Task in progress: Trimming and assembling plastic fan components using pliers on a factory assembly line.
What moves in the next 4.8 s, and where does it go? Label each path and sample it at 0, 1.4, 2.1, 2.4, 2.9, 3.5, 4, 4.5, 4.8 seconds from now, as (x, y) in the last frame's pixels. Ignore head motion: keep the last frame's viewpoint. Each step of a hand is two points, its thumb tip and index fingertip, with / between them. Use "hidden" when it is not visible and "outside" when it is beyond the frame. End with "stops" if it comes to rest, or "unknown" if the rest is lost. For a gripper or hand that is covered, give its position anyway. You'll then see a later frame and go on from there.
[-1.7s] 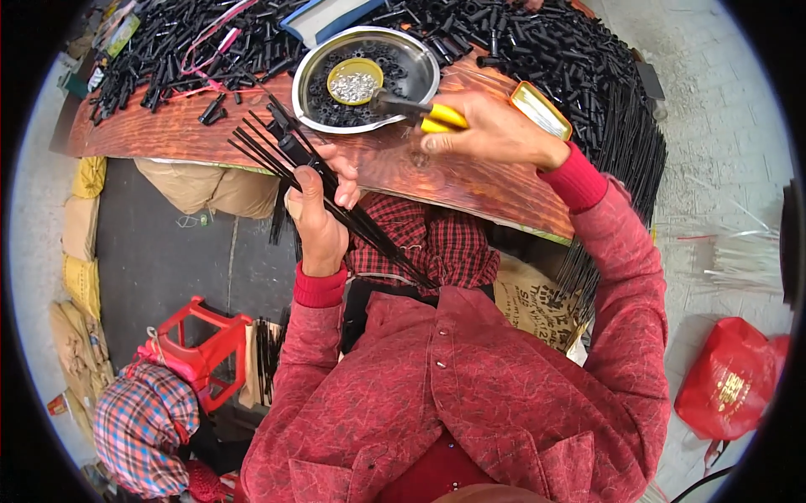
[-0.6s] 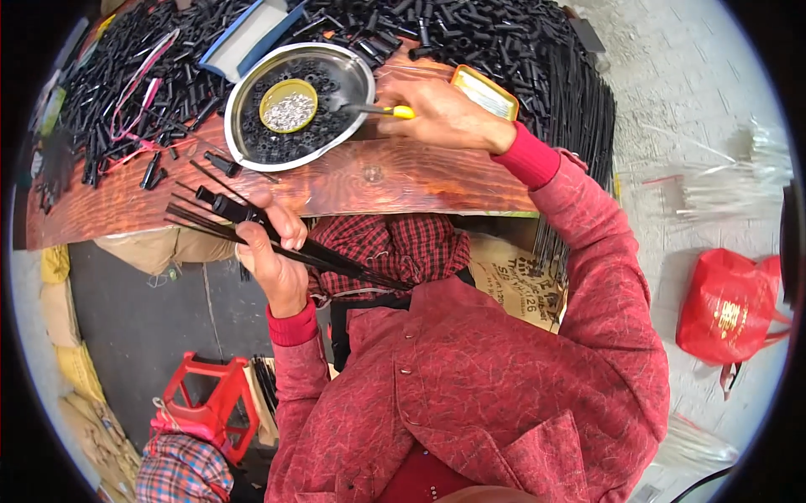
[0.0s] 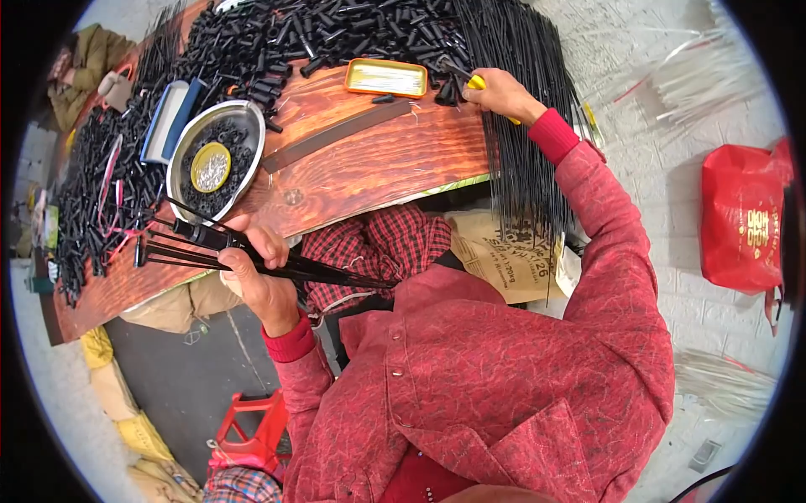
yellow-handled cutting pliers: (476, 84) (317, 196) (331, 213) (327, 215) (311, 230) (327, 264) (348, 292) (363, 249) (357, 240)
bundle of black ribs on a plastic hub: (264, 264) (269, 270) (285, 269) (284, 269) (273, 267) (271, 282) (286, 279) (296, 277) (297, 275)
left hand: (221, 258)/(242, 213) (222, 256)/(251, 211) (247, 253)/(271, 207) (244, 251)/(265, 207) (227, 253)/(244, 214) (232, 271)/(254, 222) (242, 269)/(279, 226) (248, 263)/(280, 212) (254, 258)/(282, 212)
right hand: (466, 96)/(470, 93) (313, 222)/(297, 216) (326, 229)/(344, 232) (317, 236)/(344, 238) (304, 245)/(318, 254) (313, 275)/(341, 291) (350, 272)/(363, 313) (354, 265)/(361, 274) (350, 260)/(353, 268)

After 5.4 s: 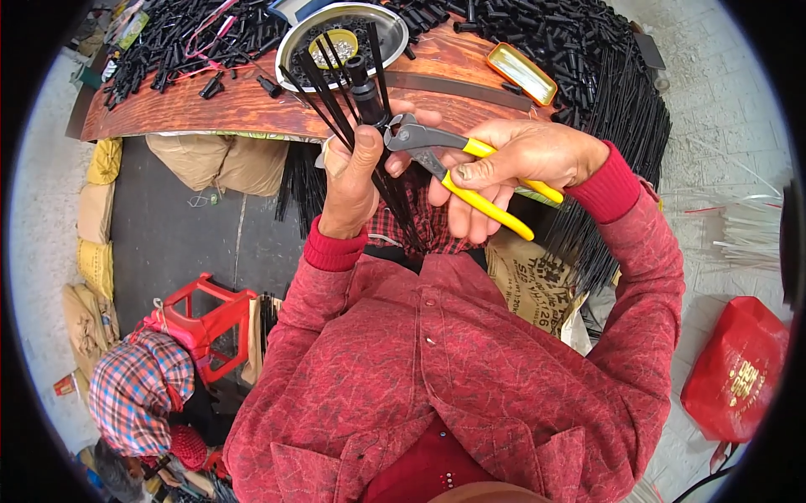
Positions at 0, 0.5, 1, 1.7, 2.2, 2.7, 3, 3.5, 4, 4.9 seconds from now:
yellow-handled cutting pliers: (458, 163) (434, 171) (411, 208) (449, 190) (466, 166) (456, 187) (446, 218) (470, 192) (481, 159) (444, 138)
left hand: (363, 125)/(403, 103) (350, 122)/(390, 106) (331, 128)/(391, 114) (348, 125)/(401, 107) (373, 126)/(411, 104) (381, 122)/(411, 102) (380, 147)/(421, 116) (388, 126)/(429, 103) (373, 106)/(424, 90) (327, 89)/(380, 75)
right hand: (451, 174)/(443, 204) (424, 176)/(424, 209) (410, 191)/(412, 219) (438, 196)/(424, 214) (455, 177)/(445, 197) (448, 180)/(442, 225) (441, 199)/(444, 236) (467, 205)/(440, 216) (468, 169)/(461, 189) (432, 148)/(427, 164)

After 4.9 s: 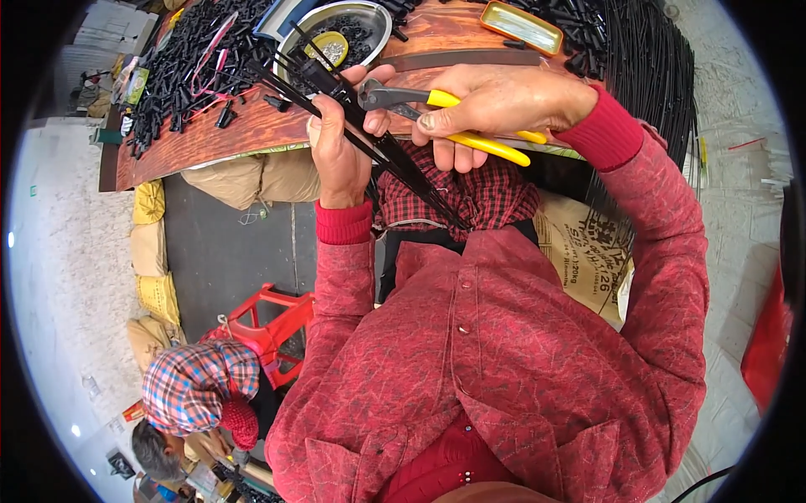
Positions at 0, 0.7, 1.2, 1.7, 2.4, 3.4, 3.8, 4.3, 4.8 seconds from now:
yellow-handled cutting pliers: (431, 111) (433, 108) (431, 111) (425, 115) (345, 41) (344, 33) (348, 36) (371, 55) (415, 70)
bundle of black ribs on a plastic hub: (374, 146) (372, 139) (369, 139) (349, 150) (334, 154) (329, 154) (340, 145) (353, 142) (376, 139)
left hand: (309, 96)/(357, 69) (325, 95)/(362, 69) (324, 100)/(360, 76) (298, 121)/(333, 93) (287, 131)/(320, 105) (287, 128)/(322, 100) (301, 116)/(333, 87) (317, 105)/(350, 77) (369, 102)/(372, 78)
right hand: (418, 123)/(425, 140) (423, 119)/(429, 136) (421, 124)/(429, 139) (412, 130)/(423, 148) (358, 40)/(363, 33) (350, 39)/(358, 30) (322, 57)/(340, 68) (344, 73)/(345, 89) (381, 85)/(382, 100)

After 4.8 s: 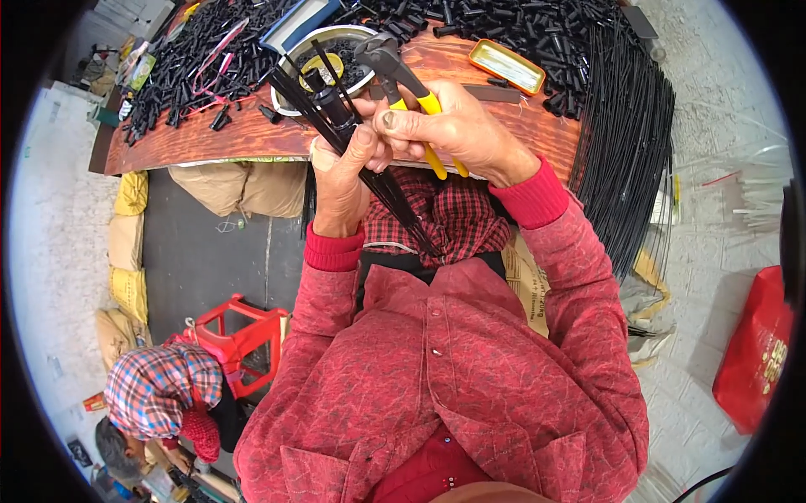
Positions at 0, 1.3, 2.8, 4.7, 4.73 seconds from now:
yellow-handled cutting pliers: (414, 106) (422, 114) (423, 103) (434, 130) (434, 130)
left hand: (366, 130)/(371, 106) (371, 117)/(354, 95) (366, 116)/(372, 88) (343, 120)/(371, 98) (343, 120)/(372, 98)
right hand: (381, 116)/(379, 130) (392, 112)/(406, 105) (384, 103)/(378, 107) (404, 143)/(382, 126) (405, 143)/(383, 125)

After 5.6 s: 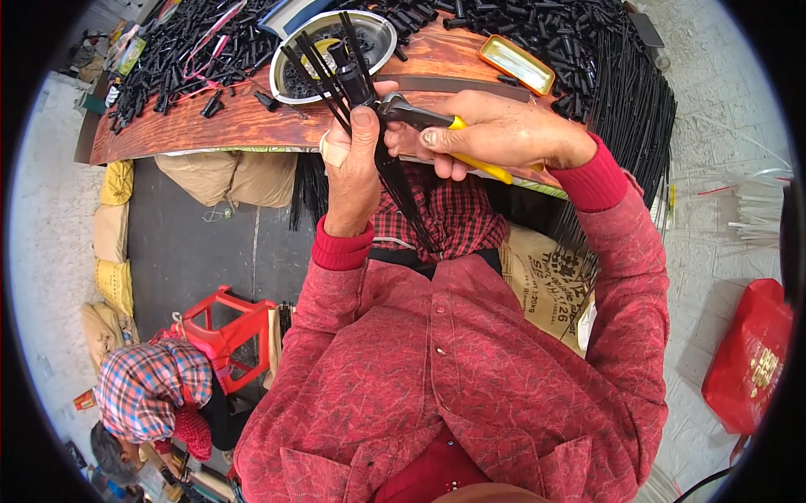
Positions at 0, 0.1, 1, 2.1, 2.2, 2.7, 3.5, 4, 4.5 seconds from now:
yellow-handled cutting pliers: (447, 131) (453, 125) (466, 128) (435, 120) (437, 122) (452, 117) (455, 133) stops
left hand: (361, 105)/(389, 88) (365, 105)/(391, 88) (378, 112)/(401, 97) (346, 100)/(381, 79) stops
right hand: (428, 140)/(388, 104) (429, 139)/(387, 105) (442, 137)/(443, 154) (418, 127)/(413, 110) (420, 130)/(410, 111) (431, 128)/(449, 123) (415, 134)/(408, 150) (410, 141)/(406, 156) (417, 141)/(411, 150)

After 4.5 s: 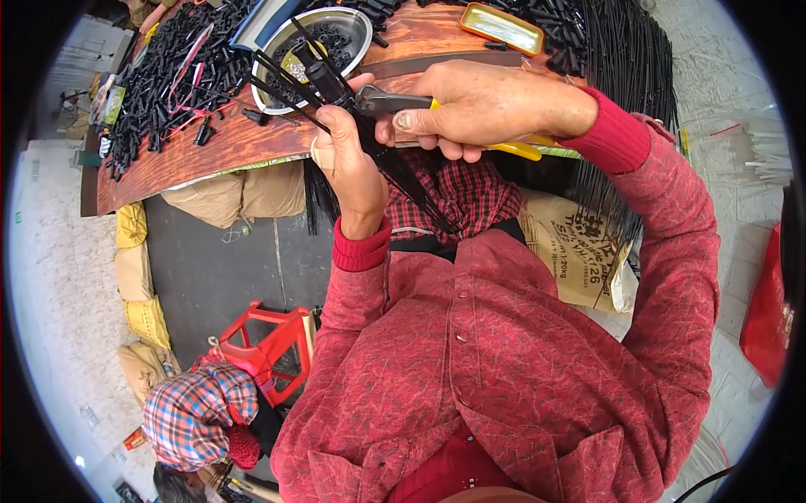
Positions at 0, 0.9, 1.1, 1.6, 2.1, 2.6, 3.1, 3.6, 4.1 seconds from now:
yellow-handled cutting pliers: (431, 116) (430, 129) (460, 107) (433, 97) (439, 90) (445, 82) (451, 75) stops
bundle of black ribs on a plastic hub: (374, 143) (380, 152) (351, 162) (363, 174) (290, 188) (279, 172) (409, 161) (563, 174) (489, 131)
left hand: (316, 106)/(360, 78) (322, 107)/(365, 85) (283, 126)/(313, 95) (206, 173)/(314, 62) (162, 140)/(206, 105) (107, 194)/(130, 165) (176, 170)/(193, 159) (447, 184)/(463, 185) (453, 213)/(460, 205)
right hand: (402, 125)/(400, 135) (396, 133)/(407, 151) (428, 115)/(435, 118) (440, 106)/(450, 91) (449, 217)/(453, 205) (497, 230)/(498, 214) (518, 174)/(498, 119) (621, 129)/(588, 165) (489, 75)/(487, 132)

